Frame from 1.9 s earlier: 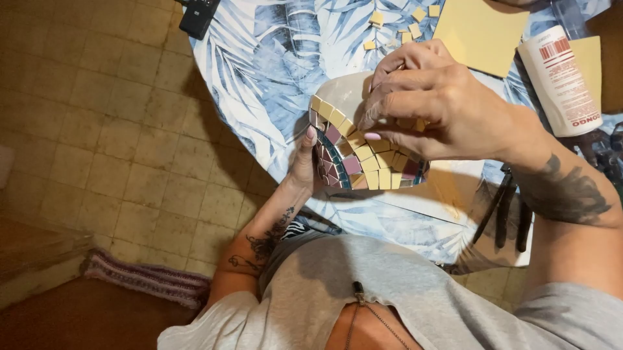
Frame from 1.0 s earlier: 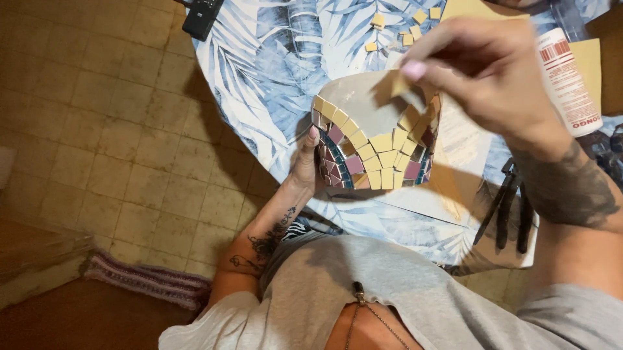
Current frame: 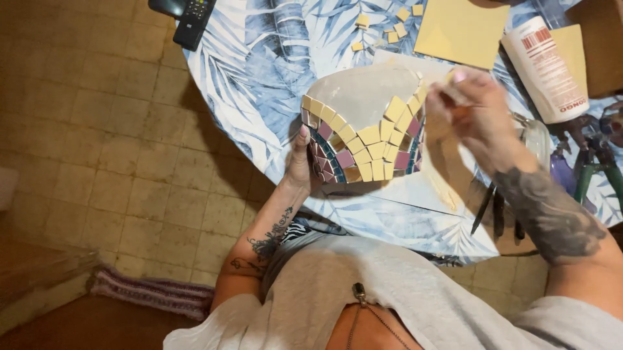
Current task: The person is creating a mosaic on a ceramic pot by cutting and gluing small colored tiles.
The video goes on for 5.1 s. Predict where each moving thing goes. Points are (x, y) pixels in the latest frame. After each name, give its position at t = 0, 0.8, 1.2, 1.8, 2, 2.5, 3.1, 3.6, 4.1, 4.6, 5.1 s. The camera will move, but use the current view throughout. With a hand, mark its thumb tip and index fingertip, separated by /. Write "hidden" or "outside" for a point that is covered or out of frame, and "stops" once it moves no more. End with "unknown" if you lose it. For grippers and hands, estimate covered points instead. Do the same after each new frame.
ceramic pot with mosaic tiles: (364, 124) (339, 38) (322, 23) (313, 31) (310, 34) stops
small yellow mosaic tile: (450, 80) hidden hidden hidden hidden (461, 98) (482, 141) (462, 92) (461, 91) (455, 88) (475, 45)
green-handled tile nippers: (596, 175) (596, 175) (596, 175) (596, 175) (596, 175) (596, 175) (596, 175) (596, 175) (596, 175) outside (579, 124)
left hand: (305, 130)/(330, 115) (238, 16)/outside outside (246, 6)/outside (246, 12)/(283, 9) (442, 146)/(455, 97) (478, 142)/(488, 136) (464, 95)/(468, 90) (465, 87)/(458, 86) (460, 84)/(464, 74) (480, 45)/(475, 42)
right hand: (450, 80)/(454, 76) (406, 10)/(399, 9) outside outside outside (471, 101)/(472, 94) (496, 160)/(507, 151) (567, 179)/(598, 192) (575, 202)/outside outside (571, 143)/(577, 129)

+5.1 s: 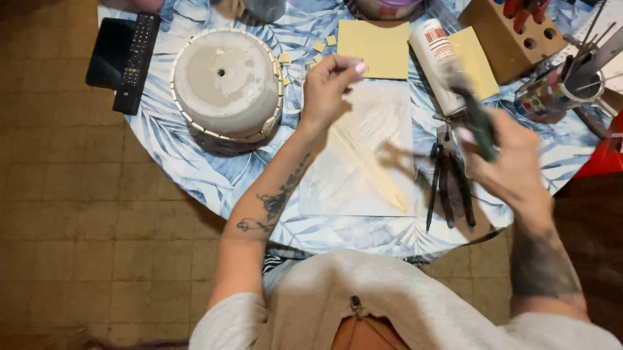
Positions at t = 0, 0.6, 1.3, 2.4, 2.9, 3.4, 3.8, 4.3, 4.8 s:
small yellow mosaic tile: (361, 68) (328, 35) (322, 56) stops
green-handled tile nippers: (472, 115) (377, 59) (377, 74) stops
left hand: (363, 68)/(361, 65) (321, 29)/(309, 26) (316, 53)/(308, 52) (314, 59)/(306, 58) (313, 60)/(307, 59) (314, 61)/(307, 61) (314, 61)/(307, 61) (314, 61)/(307, 61) (312, 58)/(306, 52)
right hand: (463, 134)/(467, 120) (391, 82)/(387, 58) (385, 94)/(379, 75) (382, 96)/(379, 91) (377, 97)/(377, 94) (378, 98)/(379, 94) (377, 97)/(382, 96) (379, 96)/(385, 97) (384, 97)/(375, 80)

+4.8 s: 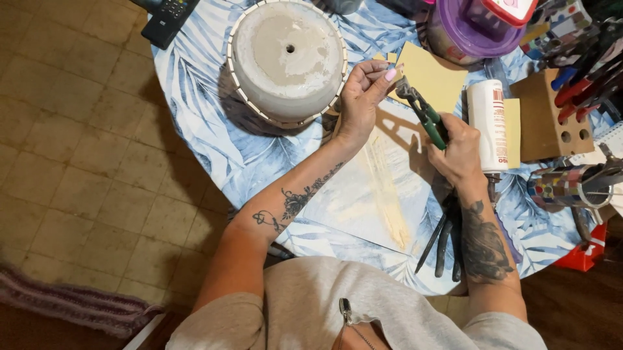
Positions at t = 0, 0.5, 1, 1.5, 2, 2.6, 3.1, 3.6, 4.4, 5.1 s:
small yellow mosaic tile: (397, 75) (400, 78) (404, 81) (410, 82) (412, 82) (412, 84) (413, 86) (414, 87) (407, 86) (407, 87)
green-handled tile nippers: (422, 110) (421, 112) (424, 111) (428, 113) (431, 114) stops
left hand: (391, 74)/(385, 66) (393, 77)/(387, 69) (399, 74)/(387, 69) (408, 73)/(397, 71) (409, 74)/(398, 73) (410, 77)/(399, 73) (410, 78)/(401, 76) (411, 78)/(401, 76) (400, 80)/(389, 75) (398, 81)/(387, 77)
right hand: (434, 138)/(432, 118) (426, 132)/(429, 114) (424, 133)/(432, 124) (423, 131)/(434, 127) (430, 131)/(436, 130) (428, 131)/(437, 125) (432, 132)/(436, 129) stops

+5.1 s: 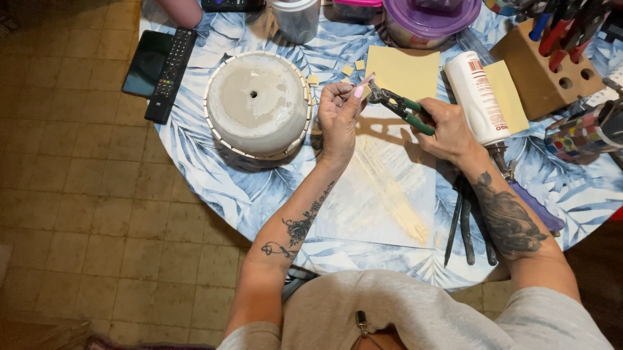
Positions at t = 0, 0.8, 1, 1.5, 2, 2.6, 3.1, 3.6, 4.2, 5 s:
small yellow mosaic tile: (366, 91) (375, 96) (396, 120) (393, 139) (399, 176) (411, 171) (403, 176) (399, 173) (379, 192) hidden
green-handled tile nippers: (402, 107) (450, 107) (559, 147) (558, 187) (559, 193) stops
left hand: (356, 88)/(346, 88) (368, 92)/(356, 90) (393, 115)/(382, 111) (396, 132)/(389, 125) (404, 169)/(397, 153) (363, 150)/(359, 143) (355, 137)/(360, 137) (389, 196)/(396, 158) (380, 200)/(381, 183) (360, 232)/(374, 214)
right hand: (411, 121)/(418, 118) (458, 133)/(469, 112) (530, 175)/(568, 174) (551, 194)/(580, 206) (406, 171)/(402, 188) (414, 172)/(411, 183) (404, 175)/(404, 189) (402, 171)/(399, 181) (382, 189)/(384, 201) (355, 149)/(361, 160)

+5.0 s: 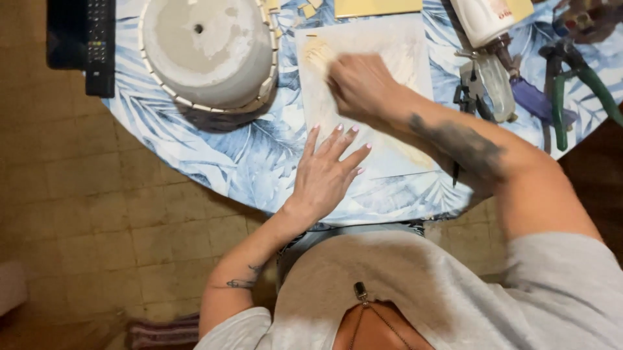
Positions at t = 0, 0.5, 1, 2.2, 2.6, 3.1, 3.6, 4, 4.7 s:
small yellow mosaic tile: hidden hidden hidden (388, 142) (386, 145) (387, 152) hidden hidden (381, 154)
left hand: (357, 170)/(368, 147) (362, 168)/(370, 148) (361, 168)/(367, 147) (388, 163)/(383, 128) (387, 158)/(385, 133) (386, 171)/(375, 141) (376, 194)/(373, 156) (384, 195)/(373, 159) (381, 157)/(389, 138)
right hand: (335, 77)/(344, 89) (397, 140)/(401, 145) (405, 158)/(411, 151) (390, 138)/(395, 160) (389, 140)/(394, 165) (389, 147)/(394, 163) (337, 88)/(358, 104) (411, 164)/(417, 163) (380, 150)/(391, 171)

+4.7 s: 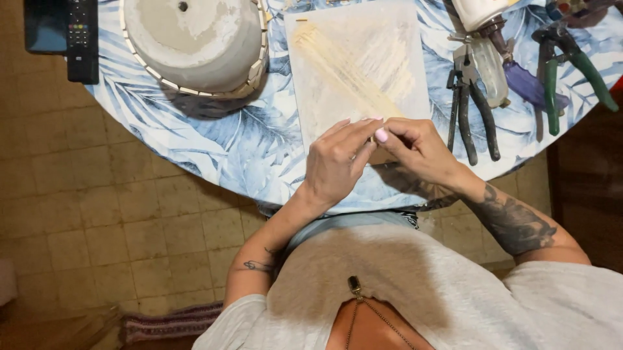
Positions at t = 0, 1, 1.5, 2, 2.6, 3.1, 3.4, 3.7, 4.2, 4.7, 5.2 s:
small yellow mosaic tile: (375, 137) hidden hidden hidden (399, 138) (380, 137) (380, 143) hidden hidden hidden hidden
left hand: (375, 141)/(383, 121) (362, 164)/(361, 138) (363, 165)/(362, 141) (361, 165)/(362, 140) (380, 172)/(369, 133) (384, 147)/(379, 132) (383, 151)/(385, 131) (368, 164)/(375, 140) (379, 176)/(375, 146) (389, 201)/(374, 148) (385, 205)/(373, 148)
right hand: (373, 133)/(385, 154) (350, 108)/(360, 105) (302, 58)/(311, 57) (348, 103)/(356, 101) (400, 134)/(405, 149) (385, 135)/(391, 166) (385, 133)/(394, 157) (399, 146)/(410, 148) (307, 59)/(325, 68) (335, 91)/(346, 89) (400, 144)/(409, 145)

